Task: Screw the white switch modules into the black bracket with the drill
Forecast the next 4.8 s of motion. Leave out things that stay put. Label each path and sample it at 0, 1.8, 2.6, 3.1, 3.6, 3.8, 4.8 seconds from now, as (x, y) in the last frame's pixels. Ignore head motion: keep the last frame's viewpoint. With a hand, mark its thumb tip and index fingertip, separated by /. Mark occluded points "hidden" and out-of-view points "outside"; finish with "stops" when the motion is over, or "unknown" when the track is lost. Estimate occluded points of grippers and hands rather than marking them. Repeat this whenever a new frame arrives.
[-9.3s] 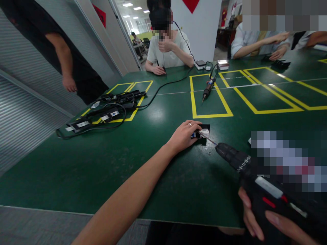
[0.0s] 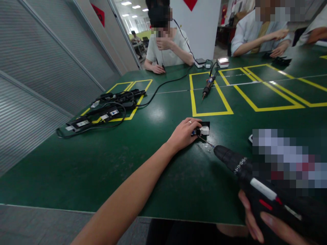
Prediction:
black cordless drill: hidden (272, 199) (225, 161) (216, 156) (212, 157) stops
black bracket with white switch modules: (202, 131) (197, 127) (193, 127) stops
left hand: (199, 134)/(203, 129) (194, 132)/(197, 126) (193, 135)/(194, 124) (194, 134)/(194, 126) (194, 135)/(194, 125) (192, 134)/(193, 125) (189, 127)/(190, 122)

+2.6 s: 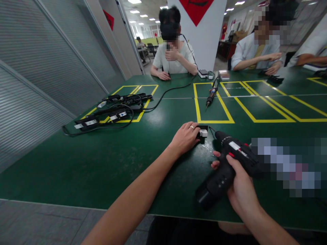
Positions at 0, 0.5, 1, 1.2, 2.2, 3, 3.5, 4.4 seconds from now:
black cordless drill: (231, 163) (224, 160) stops
small black part: hidden hidden hidden hidden hidden (183, 137) (182, 138) (146, 139)
left hand: (199, 140)/(202, 131) (201, 139)/(201, 132) (201, 140)/(201, 131) (199, 139)/(200, 131) (197, 132)/(197, 128) (184, 138)/(183, 134) (181, 140)/(181, 135) (145, 141)/(147, 140)
right hand: (228, 157)/(225, 150) (220, 166)/(215, 157) (217, 136)/(217, 123) (205, 134)/(201, 123) (205, 136)/(204, 125) (205, 136)/(204, 126) (227, 125)/(235, 113) (220, 124)/(225, 117)

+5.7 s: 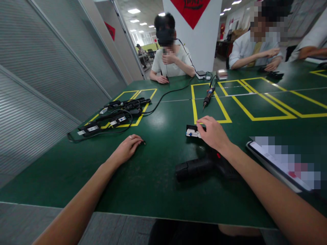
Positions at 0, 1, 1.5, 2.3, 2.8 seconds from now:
left hand: (141, 143)/(145, 143) (142, 148)/(145, 146) (144, 146)/(146, 144) (146, 142)/(148, 141) (147, 141)/(149, 146)
right hand: (199, 124)/(197, 123) (144, 144)/(143, 145) (151, 140)/(147, 132) (149, 135)/(144, 131) (150, 138)/(145, 131)

